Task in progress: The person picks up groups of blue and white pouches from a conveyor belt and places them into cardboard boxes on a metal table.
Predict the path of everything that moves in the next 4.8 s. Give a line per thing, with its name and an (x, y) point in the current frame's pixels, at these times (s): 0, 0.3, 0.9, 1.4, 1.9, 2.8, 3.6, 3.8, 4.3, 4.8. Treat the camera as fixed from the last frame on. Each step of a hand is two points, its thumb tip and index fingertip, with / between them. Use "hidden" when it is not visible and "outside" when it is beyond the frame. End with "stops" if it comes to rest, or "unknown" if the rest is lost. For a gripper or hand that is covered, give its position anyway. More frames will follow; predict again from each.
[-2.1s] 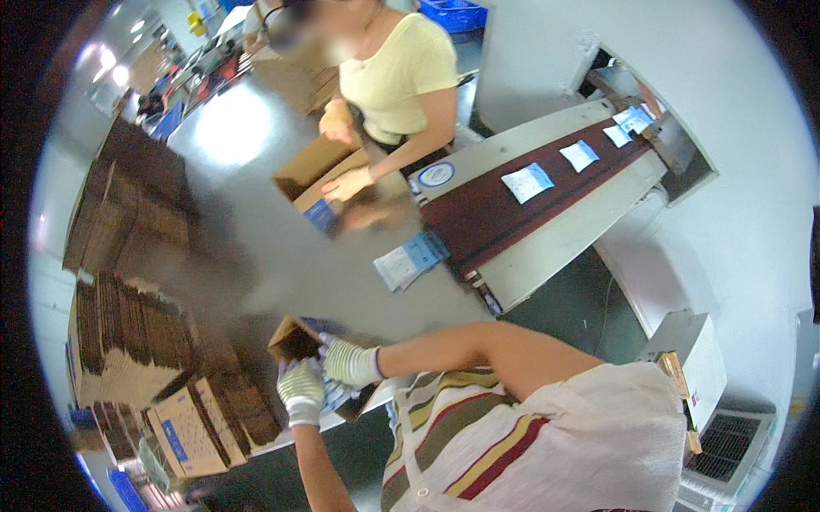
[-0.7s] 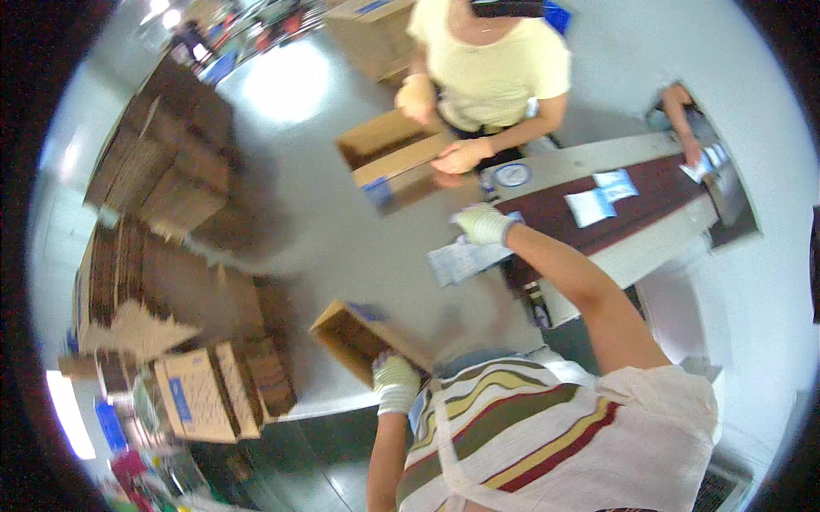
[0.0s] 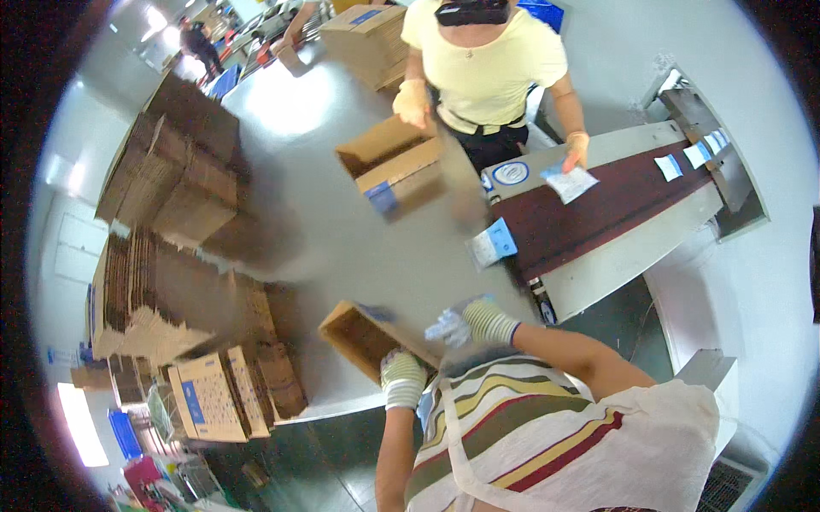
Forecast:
brown cardboard box with blue label: (377, 346) (375, 344) (375, 348) (371, 344) (398, 340) (400, 348) (400, 350) (391, 365) stops
bunch of blue and white pouches: (451, 328) (453, 320) (447, 325) (381, 334) (385, 352) (402, 355) (417, 366) (404, 377) (415, 378) (416, 383)
left hand: (421, 364)/(409, 356) (420, 363)/(409, 352) (425, 367)/(409, 352) (421, 346)/(414, 339) (436, 356)/(425, 340) (375, 319)/(372, 318) (403, 338)/(398, 337) (397, 349)/(391, 345) (405, 355)/(397, 340) (405, 357)/(404, 349)
right hand: (468, 331)/(463, 315) (456, 326)/(442, 309) (450, 310)/(434, 312) (403, 355)/(384, 340) (415, 346)/(392, 326) (431, 363)/(423, 351) (429, 357)/(418, 350) (426, 375)/(408, 369) (425, 384)/(408, 369) (434, 380)/(406, 367)

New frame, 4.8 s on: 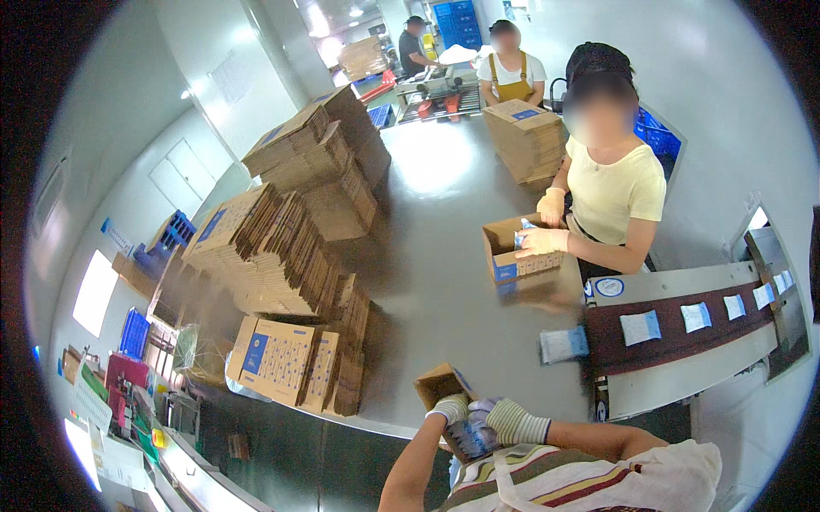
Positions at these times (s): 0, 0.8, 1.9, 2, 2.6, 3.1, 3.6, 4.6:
brown cardboard box with blue label: (455, 410) (460, 397) (458, 400) (458, 406) (466, 409) (447, 407) (446, 403) (418, 231)
bunch of blue and white pouches: (564, 344) (564, 344) (513, 401) (508, 391) (428, 392) (443, 387) (444, 387) (424, 220)
left hand: (466, 411)/(467, 405) (479, 425)/(467, 405) (479, 422)/(466, 401) (478, 421)/(466, 399) (489, 414)/(486, 395) (490, 427)/(478, 407) (468, 420)/(459, 395) (415, 420)/(404, 408)
right hand: (488, 432)/(471, 413) (480, 433)/(476, 412) (518, 411)/(514, 382) (515, 405)/(510, 381) (435, 393)/(436, 380) (463, 392)/(458, 344) (482, 410)/(486, 384) (436, 264)/(438, 236)

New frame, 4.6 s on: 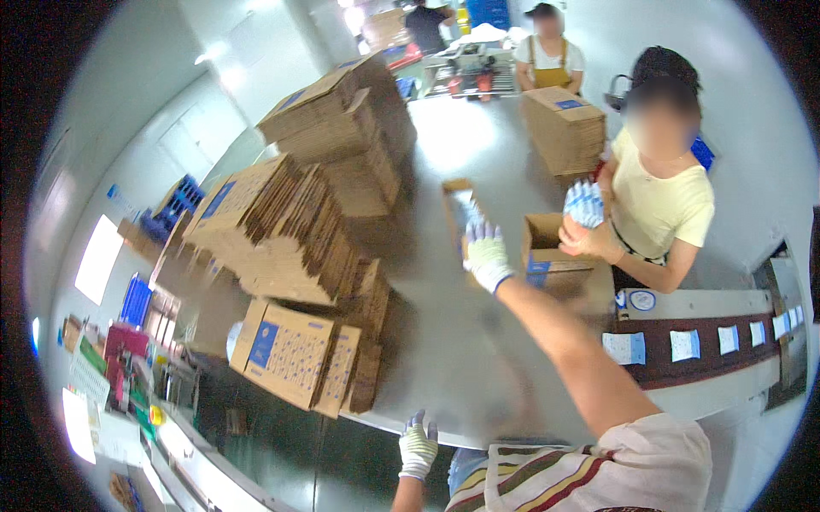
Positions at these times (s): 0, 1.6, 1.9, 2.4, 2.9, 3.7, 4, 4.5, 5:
brown cardboard box with blue label: (466, 224) (495, 119) (495, 119) (495, 119) (495, 119) (495, 119) (495, 119) (495, 119) hidden
brown cardboard box with blue label: (283, 352) (348, 386) (483, 424) (473, 432) (495, 414) (497, 403) (495, 405) (494, 393) (484, 397)
left hand: (434, 422)/(423, 409) (395, 392)/(389, 367) (425, 460)/(408, 447) (424, 405)/(394, 397) (463, 426)/(442, 396) (497, 399)/(478, 407) (507, 411)/(503, 394) (494, 428)/(485, 405) (444, 445)/(446, 424)
right hand: (472, 257)/(477, 227) (517, 430)/(513, 429) (566, 316)/(541, 314) (552, 380)/(539, 386) (545, 402)/(555, 379) (528, 389)/(535, 385) (522, 388)/(528, 382) (500, 405)/(511, 378) (481, 419)/(479, 415)

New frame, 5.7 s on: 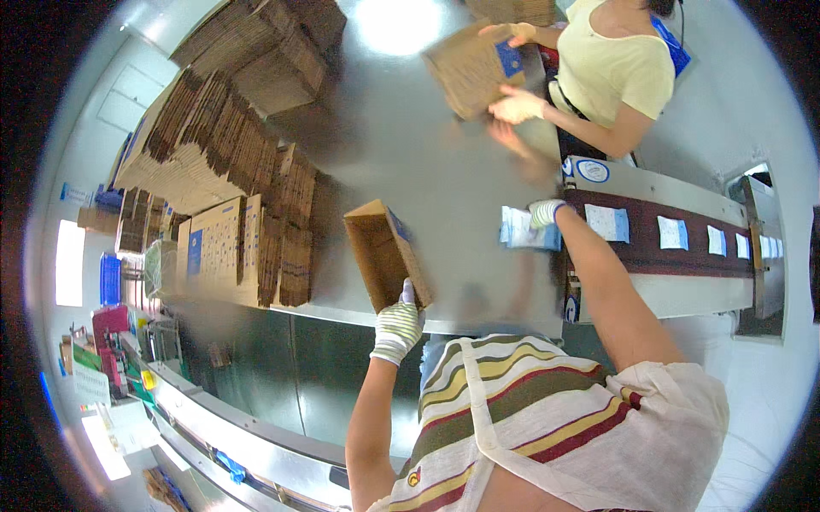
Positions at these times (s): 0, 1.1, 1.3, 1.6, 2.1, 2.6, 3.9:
brown cardboard box with blue label: (387, 259) (404, 271) (402, 271) (408, 273) (409, 264) (412, 281) (415, 284)
bunch of blue and white pouches: (528, 228) (414, 297) (416, 303) (426, 315) (439, 310) hidden hidden
bunch of blue and white pouches: hidden (527, 229) (527, 229) (527, 229) (527, 229) (523, 224) (392, 286)
left hand: (421, 312)/(403, 278) (440, 327)/(441, 314) (403, 268)/(404, 258) (426, 274)/(423, 271) (439, 303)/(429, 291) (434, 309)/(428, 288) (448, 307)/(437, 289)
right hand: (531, 228)/(531, 214) (427, 294)/(413, 275) (432, 307)/(415, 273) (439, 327)/(426, 279) (439, 329)/(427, 269) (506, 249)/(505, 218) (408, 286)/(403, 263)

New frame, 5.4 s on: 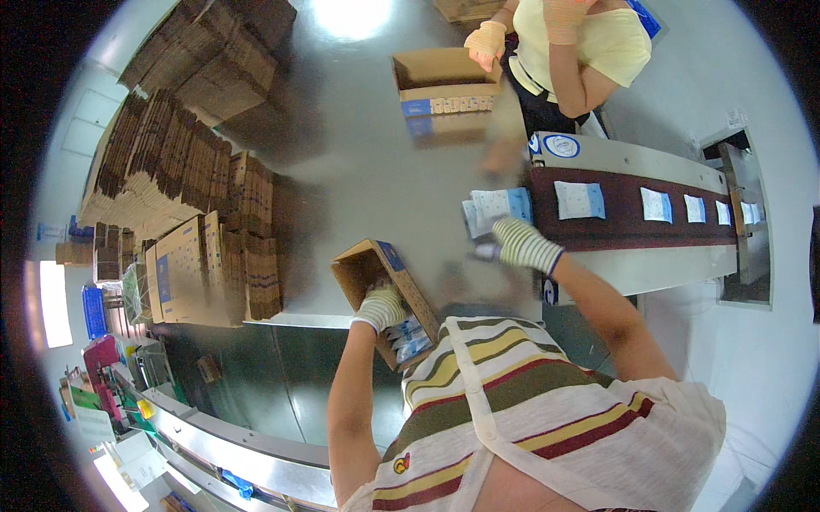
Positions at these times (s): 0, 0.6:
bunch of blue and white pouches: (497, 210) (489, 228)
left hand: (405, 309)/(402, 289) (393, 312)/(385, 298)
right hand: (487, 249)/(489, 234) (495, 237)/(493, 211)

